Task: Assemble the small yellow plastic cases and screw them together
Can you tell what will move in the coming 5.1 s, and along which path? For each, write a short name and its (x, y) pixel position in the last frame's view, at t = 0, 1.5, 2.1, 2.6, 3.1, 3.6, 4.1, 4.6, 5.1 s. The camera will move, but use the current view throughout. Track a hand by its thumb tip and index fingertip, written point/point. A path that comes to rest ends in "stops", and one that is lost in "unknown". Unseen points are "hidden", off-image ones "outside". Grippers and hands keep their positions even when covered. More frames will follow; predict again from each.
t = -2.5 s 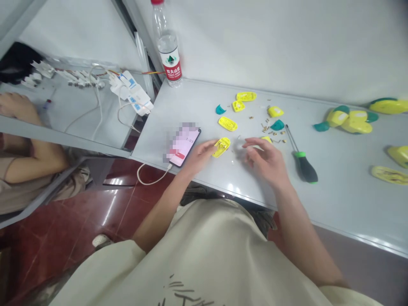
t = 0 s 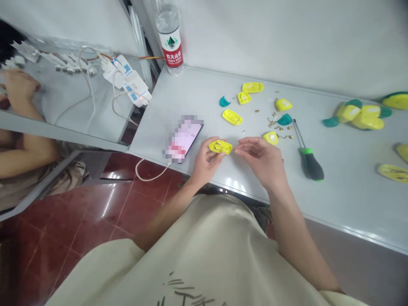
right hand: (235, 151)/(239, 143) (230, 155)/(224, 151) (229, 157)/(221, 154) (229, 154)/(225, 149) (227, 153)/(227, 146) (227, 152)/(225, 149) (226, 153)/(229, 148) (226, 153)/(225, 148) (225, 154)/(226, 149)

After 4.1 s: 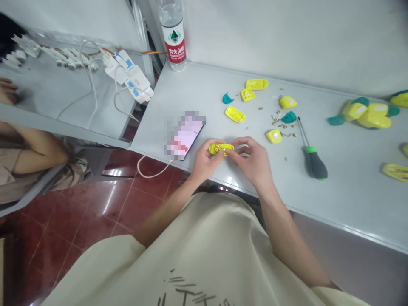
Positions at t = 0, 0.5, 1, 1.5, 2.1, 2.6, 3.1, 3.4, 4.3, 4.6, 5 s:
long yellow plastic case half: (221, 149) (221, 149) (222, 149) (222, 149) (222, 149) (222, 150) (223, 145) (226, 147) (230, 150) (227, 151) (225, 150)
short yellow cover with white label: (274, 136) (274, 136) (274, 136) (274, 136) (274, 136) (274, 136) (274, 136) (274, 137) (242, 141) (238, 148) (236, 148)
left hand: (225, 150)/(223, 144) (225, 150)/(224, 143) (224, 151)/(225, 142) (224, 151)/(226, 143) (223, 151)/(225, 143) (223, 151)/(227, 143) (228, 152)/(226, 137) (230, 154)/(227, 139) (233, 158)/(231, 141) stops
right hand: (228, 150)/(231, 145) (228, 150)/(228, 146) (227, 151)/(228, 146) (228, 150)/(229, 147) (228, 151)/(229, 148) (229, 150)/(229, 148) (277, 141)/(283, 133) (265, 140)/(270, 131) (245, 146)/(241, 137) (238, 154)/(232, 143) (235, 154)/(231, 143)

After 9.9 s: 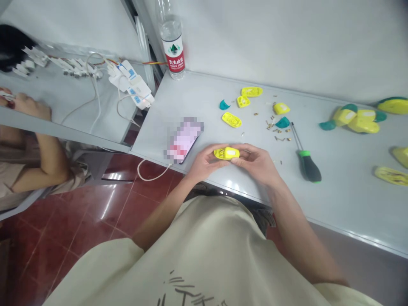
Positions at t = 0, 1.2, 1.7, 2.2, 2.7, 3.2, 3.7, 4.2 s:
left hand: (230, 162)/(229, 145) (228, 157)/(229, 148) (229, 158)/(229, 146) (230, 158)/(229, 144) (225, 154)/(225, 143) (224, 153)/(226, 143) (225, 153)/(226, 145) (228, 158)/(226, 142)

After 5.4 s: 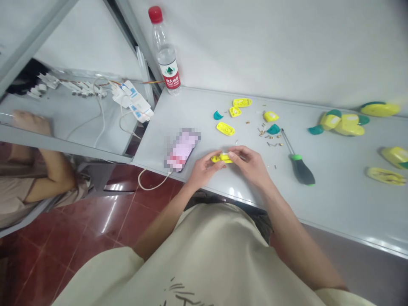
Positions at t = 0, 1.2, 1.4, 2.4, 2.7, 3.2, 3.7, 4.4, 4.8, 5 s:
short yellow cover with white label: (226, 156) (230, 161) (229, 159) (239, 158) (239, 155) (235, 155) stops
left hand: (224, 163)/(222, 152) (229, 171)/(225, 153) (227, 169)/(225, 153) (228, 169)/(227, 159) (226, 168)/(226, 159) (227, 170)/(225, 155) stops
right hand: (228, 154)/(228, 152) (231, 170)/(220, 157) (231, 168)/(222, 155) (245, 157)/(236, 153) (243, 157)/(238, 150) (238, 158)/(238, 150) (230, 163)/(229, 159) (232, 162)/(232, 158) (232, 166)/(229, 166) (232, 168)/(230, 168)

